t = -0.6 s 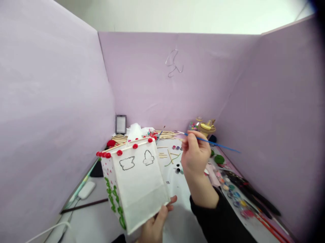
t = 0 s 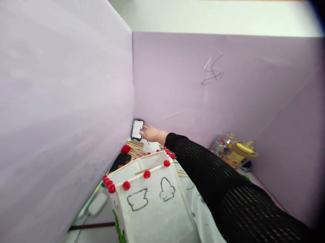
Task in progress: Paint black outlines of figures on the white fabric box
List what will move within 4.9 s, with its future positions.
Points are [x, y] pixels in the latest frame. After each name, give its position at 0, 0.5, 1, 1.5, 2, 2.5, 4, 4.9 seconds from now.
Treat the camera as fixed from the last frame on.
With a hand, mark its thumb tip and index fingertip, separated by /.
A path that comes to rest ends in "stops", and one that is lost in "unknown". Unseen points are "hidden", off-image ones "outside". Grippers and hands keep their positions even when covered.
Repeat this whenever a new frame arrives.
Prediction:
white fabric box with red pom-poms: hidden hidden hidden [154, 209] [156, 214] [155, 214] [163, 213] [158, 215]
thin blue paintbrush: [144, 135] [142, 125] [204, 125] outside [254, 234] [244, 233] [255, 237] [255, 233]
right hand: [142, 138]/[140, 133] [142, 131]/[139, 128] [198, 131]/[195, 129] outside/[271, 239] [248, 232]/[226, 207] [239, 232]/[222, 210] outside/[229, 205] [236, 216]/[225, 209]

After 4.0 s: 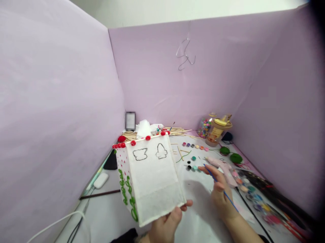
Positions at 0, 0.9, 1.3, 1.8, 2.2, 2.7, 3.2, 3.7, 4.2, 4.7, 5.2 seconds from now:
thin blue paintbrush: [218, 184] [220, 183] [220, 182] [220, 179] [221, 183] [223, 183] [222, 182] [223, 182] [228, 184] [210, 183] [211, 182]
left hand: [175, 206]/[186, 202] [173, 206]/[181, 198] [173, 205]/[181, 197] [177, 206]/[186, 201] [177, 208]/[187, 204] [175, 207]/[185, 204] [174, 207]/[185, 205] [175, 207]/[184, 205] [174, 207]/[184, 204] [174, 204]/[183, 206] [175, 206]/[185, 208]
right hand: [220, 187]/[204, 168] [207, 173]/[202, 171] [208, 176]/[205, 171] [206, 175]/[205, 175] [205, 175]/[205, 178] [204, 175]/[204, 181] [205, 173]/[206, 179] [204, 174]/[206, 183] [212, 172]/[207, 171] [176, 166]/[176, 169] [175, 166]/[178, 169]

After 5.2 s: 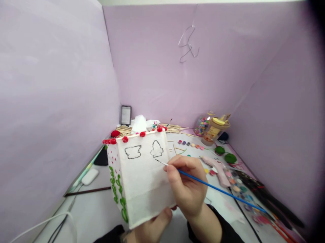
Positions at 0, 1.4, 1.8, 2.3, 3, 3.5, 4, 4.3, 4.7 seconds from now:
thin blue paintbrush: [208, 185] [203, 185] [204, 185] [205, 185] [202, 186] stops
left hand: [167, 207]/[176, 207] [164, 205]/[172, 201] [164, 206]/[169, 201] [164, 206]/[170, 202] [163, 206]/[170, 199] [164, 205]/[169, 198] [163, 206]/[168, 201] [161, 206]/[165, 197] [163, 205]/[171, 202]
right hand: [170, 165]/[173, 169] [167, 163]/[161, 168] [168, 165]/[165, 164] [168, 166]/[167, 168] [167, 165]/[165, 167] stops

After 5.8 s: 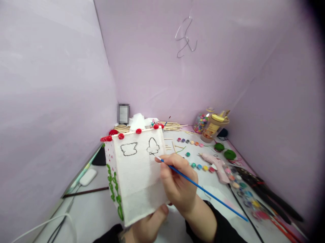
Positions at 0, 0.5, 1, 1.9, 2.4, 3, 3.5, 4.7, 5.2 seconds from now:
left hand: [163, 205]/[170, 200] [162, 204]/[170, 198] [162, 204]/[170, 199] [162, 204]/[170, 201] [163, 204]/[172, 200] [162, 205]/[169, 198] [161, 204]/[166, 195] [161, 203]/[168, 199] [162, 204]/[168, 199]

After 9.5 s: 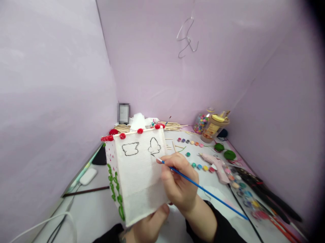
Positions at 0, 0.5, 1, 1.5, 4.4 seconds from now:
thin blue paintbrush: [199, 186] [199, 183] [205, 182] [199, 184] [210, 182]
left hand: [163, 204]/[171, 200] [163, 205]/[170, 200] [164, 204]/[171, 202] [161, 205]/[163, 193] unknown
right hand: [166, 165]/[162, 168] [167, 163]/[163, 168] [172, 161]/[169, 166] [166, 164]/[163, 168] [169, 162]/[171, 169]

